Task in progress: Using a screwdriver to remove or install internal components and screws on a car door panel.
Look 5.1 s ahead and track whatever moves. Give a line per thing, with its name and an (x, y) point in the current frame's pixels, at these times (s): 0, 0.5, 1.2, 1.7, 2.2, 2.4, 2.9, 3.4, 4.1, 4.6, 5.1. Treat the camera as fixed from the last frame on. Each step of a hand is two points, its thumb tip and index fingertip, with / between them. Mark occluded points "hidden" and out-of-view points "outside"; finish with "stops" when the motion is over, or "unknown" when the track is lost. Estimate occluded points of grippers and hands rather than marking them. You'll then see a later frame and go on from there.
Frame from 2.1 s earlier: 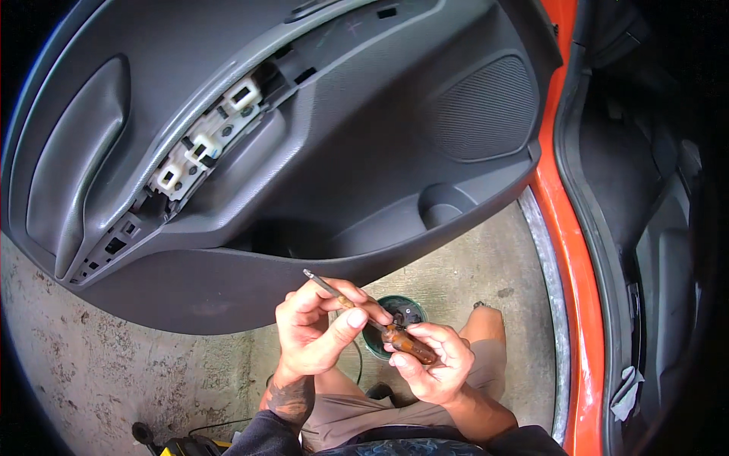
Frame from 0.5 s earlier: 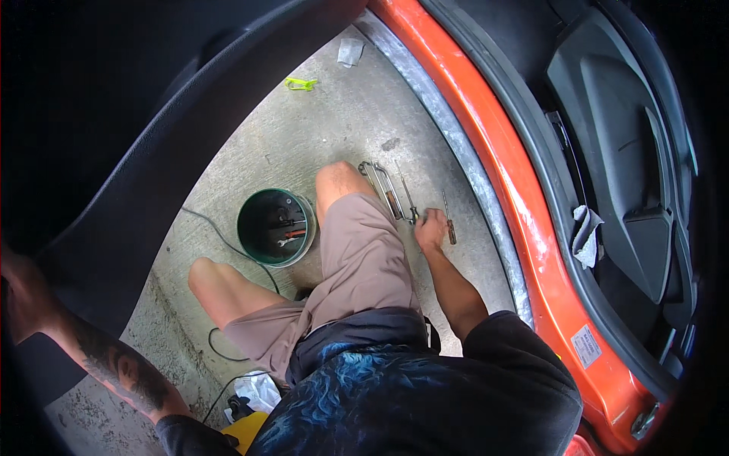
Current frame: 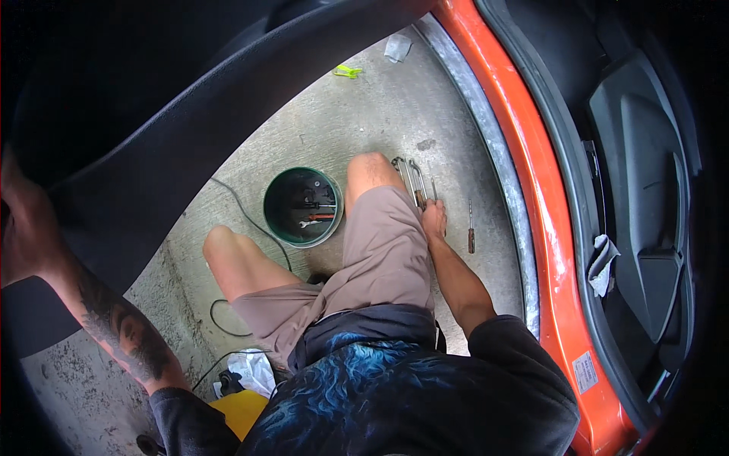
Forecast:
metal T-handle socket wrench: (435, 201) (425, 195) (435, 149) hidden hidden hidden hidden hidden hidden hidden hidden
right hand: (419, 210)/(426, 204) (420, 210)/(422, 211) (489, 210)/(472, 180) unknown

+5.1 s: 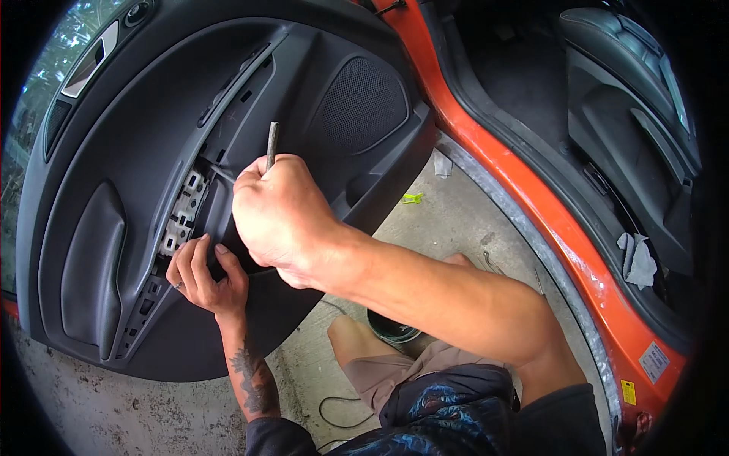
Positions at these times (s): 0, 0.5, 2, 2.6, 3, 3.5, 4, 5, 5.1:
metal T-handle socket wrench: (237, 179) (256, 183) (522, 288) (540, 332) hidden hidden hidden hidden hidden
left hand: (214, 246)/(205, 235) (212, 247)/(205, 235) (186, 225)/(158, 184) (196, 232)/(166, 193) (181, 280)/(136, 258) (183, 273)/(137, 257) (187, 263)/(139, 246) (192, 265)/(135, 251) (192, 265)/(135, 251)
right hand: (240, 182)/(244, 210) (241, 171)/(244, 206) (528, 304)/(529, 297) (544, 345)/(549, 344) (430, 253)/(415, 260) (396, 245)/(381, 251) (368, 231)/(350, 236) (380, 251)/(370, 259) (379, 254)/(370, 261)

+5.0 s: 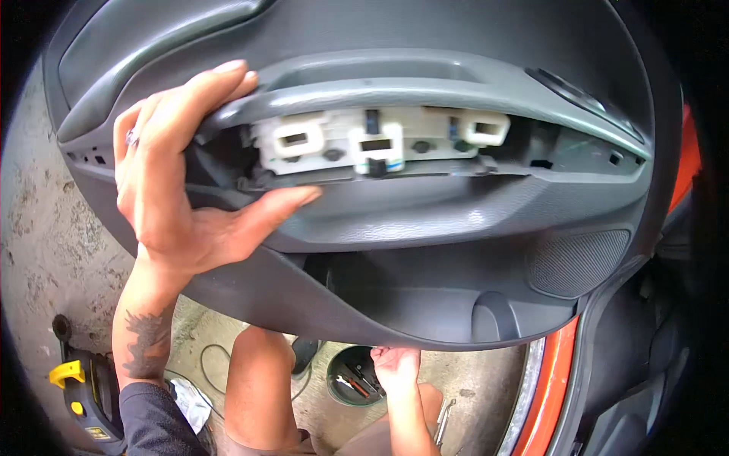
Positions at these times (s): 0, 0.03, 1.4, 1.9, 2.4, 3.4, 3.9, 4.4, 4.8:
amber and black handled screwdriver: outside outside outside outside outside (628, 407) hidden hidden hidden
right hand: (413, 330)/(398, 324) (410, 331)/(396, 327) (432, 393)/(436, 387) outside outside (537, 389)/(618, 355) (553, 328)/(625, 289) (548, 323)/(622, 274) (553, 303)/(608, 236)

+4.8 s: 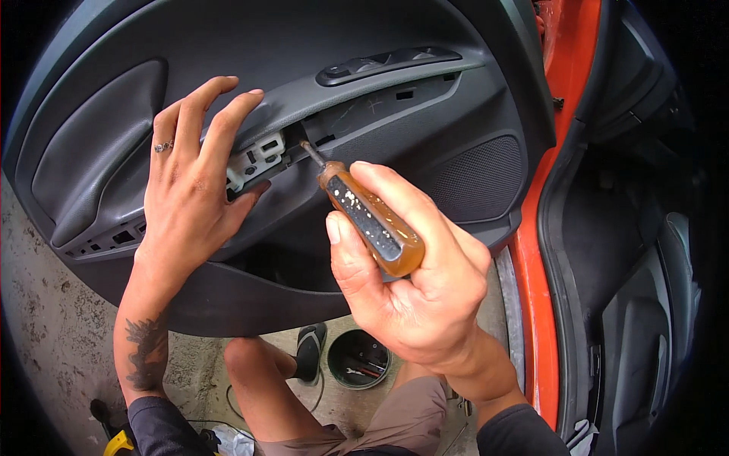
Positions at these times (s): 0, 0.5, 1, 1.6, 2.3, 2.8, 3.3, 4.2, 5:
amber and black handled screwdriver: (355, 201) (374, 217) (354, 232) (389, 222) (393, 224) (426, 225) (368, 236) (400, 246) (432, 245)
left hand: (239, 182)/(255, 95) (236, 182)/(253, 94) (261, 191)/(271, 135) (218, 182)/(245, 141) (282, 171)/(273, 152) (274, 174)/(273, 155) (277, 173)/(271, 150) (260, 167)/(265, 147) (262, 168)/(266, 146)
right hand: (336, 223)/(358, 161) (331, 237)/(355, 178) (320, 247)/(348, 186) (323, 242)/(361, 175) (315, 230)/(345, 176) (317, 233)/(350, 178) (327, 266)/(357, 193) (336, 268)/(367, 203) (325, 274)/(355, 204)

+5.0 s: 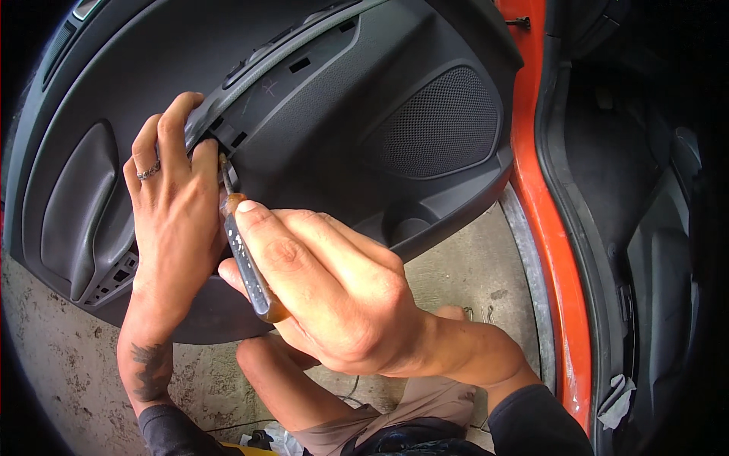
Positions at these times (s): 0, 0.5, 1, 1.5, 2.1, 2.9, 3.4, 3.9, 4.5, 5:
amber and black handled screwdriver: (245, 243) (232, 243) (227, 244) (221, 252) (226, 247) (217, 249) (229, 243) (231, 238) (238, 223) (238, 230)
left hand: (207, 181)/(202, 161) (201, 187)/(199, 167) (190, 203)/(195, 154) (188, 218)/(167, 170) (198, 182)/(202, 166) (187, 185)/(190, 163) (176, 225)/(152, 164) (187, 216)/(151, 176) stops
right hand: (247, 273)/(250, 200) (232, 264)/(239, 199) (234, 259)/(229, 201) (226, 261)/(226, 208) (227, 261)/(232, 203) (221, 259)/(221, 205) (225, 247)/(221, 203) (228, 244)/(219, 199) (224, 230)/(229, 188) (226, 232)/(219, 194)

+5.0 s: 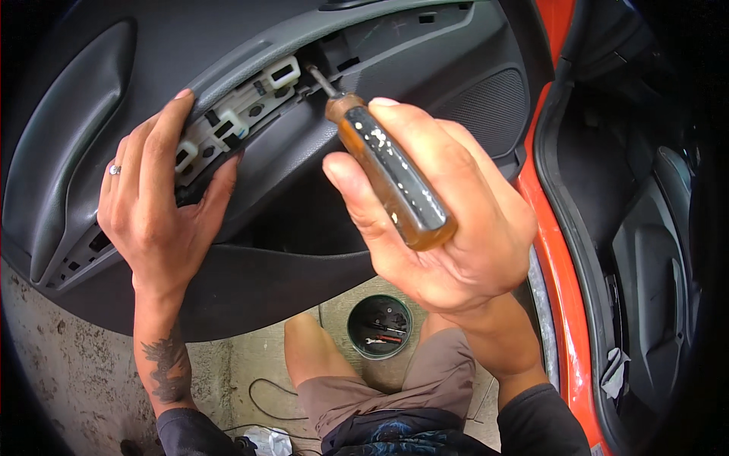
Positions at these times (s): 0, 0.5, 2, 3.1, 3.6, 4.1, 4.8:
amber and black handled screwdriver: (377, 155) (398, 136) (362, 147) (364, 127) hidden hidden (352, 90)
left hand: (215, 156)/(192, 94) (215, 155)/(189, 92) (195, 158)/(167, 99) (301, 86)/(349, 58) (309, 82)/(333, 64) (300, 81)/(336, 51) (315, 59)/(350, 49)
right hand: (336, 162)/(379, 97) (351, 133)/(410, 90) (349, 173)/(384, 104) (348, 129)/(382, 89) (373, 156)/(389, 77) (359, 170)/(371, 111) (385, 154)/(412, 125)

